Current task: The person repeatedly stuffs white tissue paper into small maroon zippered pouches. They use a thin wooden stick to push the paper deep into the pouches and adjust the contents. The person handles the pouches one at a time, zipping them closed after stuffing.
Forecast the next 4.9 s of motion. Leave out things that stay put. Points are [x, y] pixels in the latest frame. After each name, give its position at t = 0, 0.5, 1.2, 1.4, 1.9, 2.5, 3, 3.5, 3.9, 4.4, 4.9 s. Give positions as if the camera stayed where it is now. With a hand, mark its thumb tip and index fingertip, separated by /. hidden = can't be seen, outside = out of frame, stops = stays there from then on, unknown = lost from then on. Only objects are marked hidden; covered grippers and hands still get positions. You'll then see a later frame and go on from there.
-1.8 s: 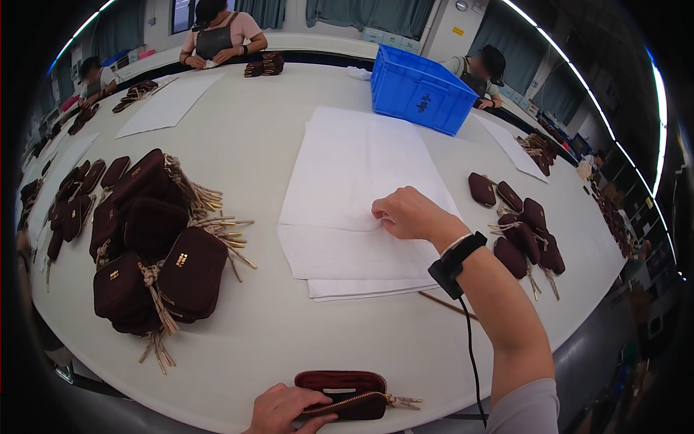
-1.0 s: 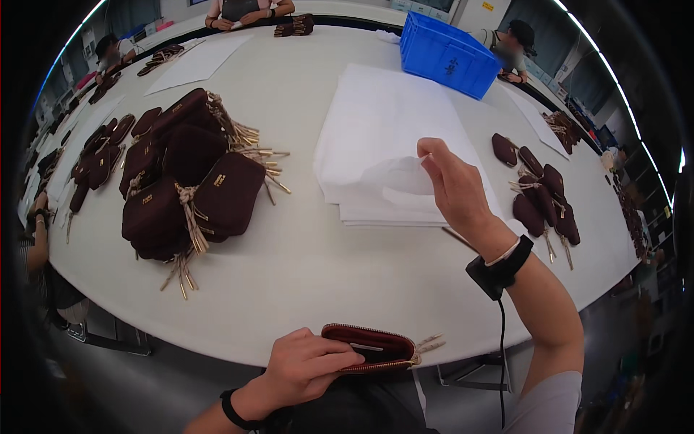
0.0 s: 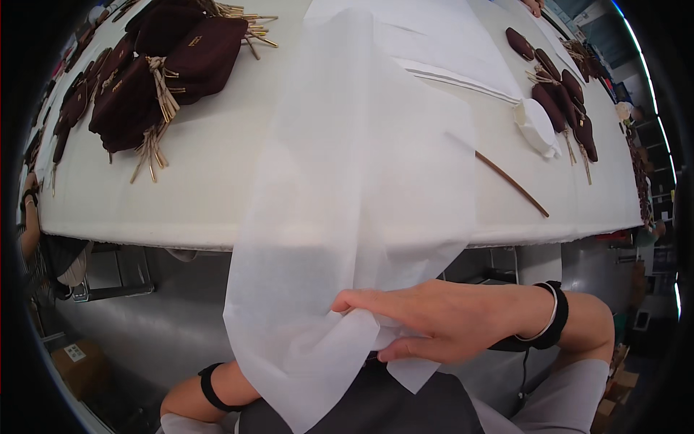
maroon zippered pouch: hidden hidden hidden [384, 366] [374, 356] [381, 368] [371, 354] [378, 358] [375, 377] [365, 373] [372, 371]
white tissue paper sheet: [347, 222] [363, 219] [433, 237] [450, 242] [443, 222] [422, 230] [429, 211] [498, 257] [490, 233] [452, 226] [431, 235]
left hand: [344, 358]/[358, 345] [351, 361]/[368, 347] [354, 366]/[358, 358] [356, 359]/[369, 351] [361, 361]/[361, 341] [363, 368]/[373, 356] [357, 359]/[357, 346] [362, 363]/[367, 351] [356, 386]/[360, 380] [350, 386]/[348, 369] [363, 369]/[366, 357]
right hand: [381, 349]/[339, 305] [388, 322]/[346, 302] [391, 357]/[378, 359] [391, 358]/[376, 362] [394, 369]/[370, 335] [388, 395]/[392, 372] [388, 377]/[392, 369] [380, 382]/[371, 364] [369, 359]/[361, 347] [378, 376]/[369, 374] [386, 413]/[362, 377]

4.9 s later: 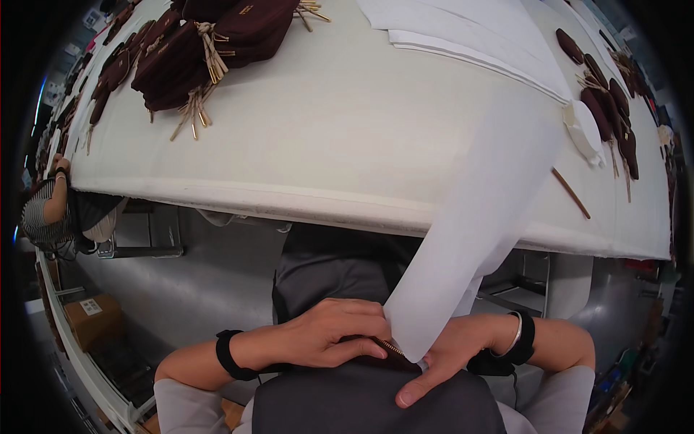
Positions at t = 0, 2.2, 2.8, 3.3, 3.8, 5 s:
maroon zippered pouch: [390, 356] [379, 146] [403, 187] [406, 199] [384, 209] [405, 356]
white tissue paper sheet: [472, 222] [325, 5] [308, 41] [279, 40] [296, 38] [347, 220]
left hand: [382, 353]/[387, 341] [382, 204]/[383, 191] [409, 185]/[401, 156] [383, 193]/[397, 187] [375, 206]/[362, 196] [400, 383]/[366, 372]
right hand: [396, 403]/[379, 362] [475, 191]/[474, 154] [444, 167]/[444, 142] [425, 210]/[438, 187] [416, 204]/[423, 186] [411, 355]/[415, 340]

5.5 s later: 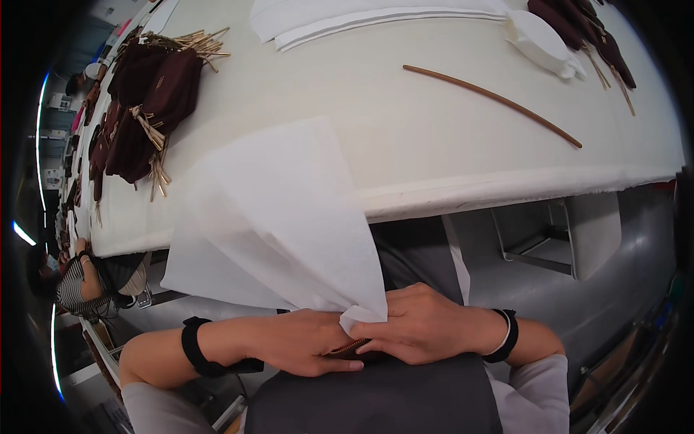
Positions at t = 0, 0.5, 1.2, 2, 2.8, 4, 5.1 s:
maroon zippered pouch: [352, 349] [358, 303] [304, 267] [302, 257] [291, 194] [298, 235] [291, 229]
white tissue paper sheet: [282, 222] [325, 151] [375, 61] [326, 65] [270, 66] [255, 175] [245, 170]
left hand: [359, 371]/[336, 360] [319, 296]/[298, 269] [328, 283]/[341, 241] [271, 246]/[313, 218] [287, 211]/[278, 148] [283, 237]/[275, 208] [279, 236]/[273, 205]
right hand: [365, 351]/[356, 335] [397, 299]/[408, 287] [335, 332]/[323, 259] [342, 235]/[325, 176] [336, 165]/[307, 113] [311, 191]/[284, 203] [305, 168]/[276, 165]

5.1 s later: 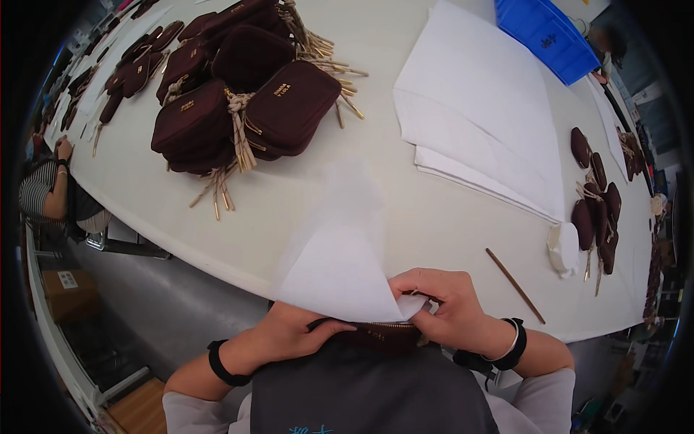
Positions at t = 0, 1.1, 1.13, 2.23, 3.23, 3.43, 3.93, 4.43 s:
maroon zippered pouch: [374, 336] [390, 323] [390, 324] [385, 282] [389, 314] [388, 318] [346, 351] [343, 333]
white tissue paper sheet: [338, 260] [341, 296] [342, 302] [382, 206] [406, 244] [399, 251] [390, 327] [382, 305]
left hand: [343, 324]/[356, 306] [326, 323]/[333, 303] [328, 323]/[336, 306] [354, 261]/[357, 265] [360, 299]/[363, 295] [357, 308]/[359, 303] [347, 329]/[358, 330] [352, 310]/[364, 306]
right hand: [404, 300]/[389, 292] [414, 356]/[411, 343] [415, 357]/[415, 346] [425, 275]/[414, 287] [426, 314]/[422, 312] [423, 323]/[429, 324] [419, 360]/[414, 359] [422, 350]/[426, 333]

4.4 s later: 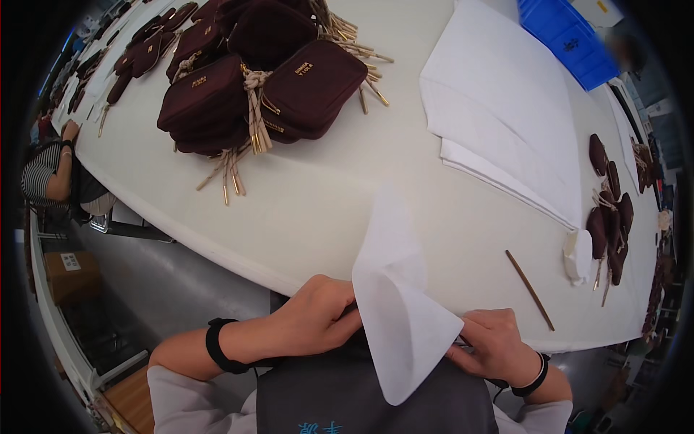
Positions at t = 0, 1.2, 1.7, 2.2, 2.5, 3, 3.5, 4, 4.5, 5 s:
maroon zippered pouch: [356, 331] [396, 344] [400, 338] [399, 341] [393, 341] [390, 346] [413, 336] [401, 327] [393, 333] [403, 305]
white tissue paper sheet: [399, 304] [426, 252] [434, 256] [424, 253] [426, 253] [422, 280] [419, 263] [392, 264] [403, 282] [418, 236]
left hand: [367, 307]/[381, 304] [366, 359]/[385, 347] [366, 356]/[384, 343] [372, 353]/[390, 347] [364, 358]/[371, 346] [367, 345]/[371, 337] [376, 341]/[385, 324] [377, 341]/[391, 306] [377, 329]/[361, 313] [382, 298]/[382, 282]
right hand: [435, 353]/[441, 335] [404, 347]/[392, 330] [410, 337]/[404, 329] [395, 340]/[394, 332] [400, 337]/[396, 331] [398, 356]/[383, 353] [455, 309]/[470, 269] [438, 326]/[445, 292] [427, 341]/[431, 339] [442, 304]/[444, 280]

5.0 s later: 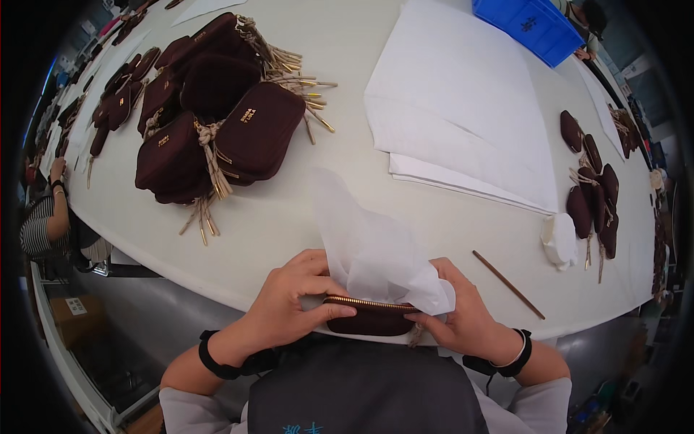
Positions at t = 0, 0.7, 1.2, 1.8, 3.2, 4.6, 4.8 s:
maroon zippered pouch: [371, 317] [370, 342] [369, 339] [375, 345] [353, 276] [422, 348] [413, 357]
white tissue paper sheet: [376, 252] [374, 298] [363, 305] [374, 325] [355, 253] hidden hidden
left hand: [350, 313]/[348, 298] [346, 344]/[345, 325] [343, 333]/[328, 320] [357, 356]/[356, 336] [364, 309]/[361, 222] [425, 378]/[458, 285] [411, 378]/[437, 305]
right hand: [410, 312]/[409, 289] [403, 345]/[397, 330] [405, 340]/[407, 320] [397, 360]/[394, 345] [397, 306]/[386, 261] [438, 343]/[450, 338] [428, 345]/[440, 336]

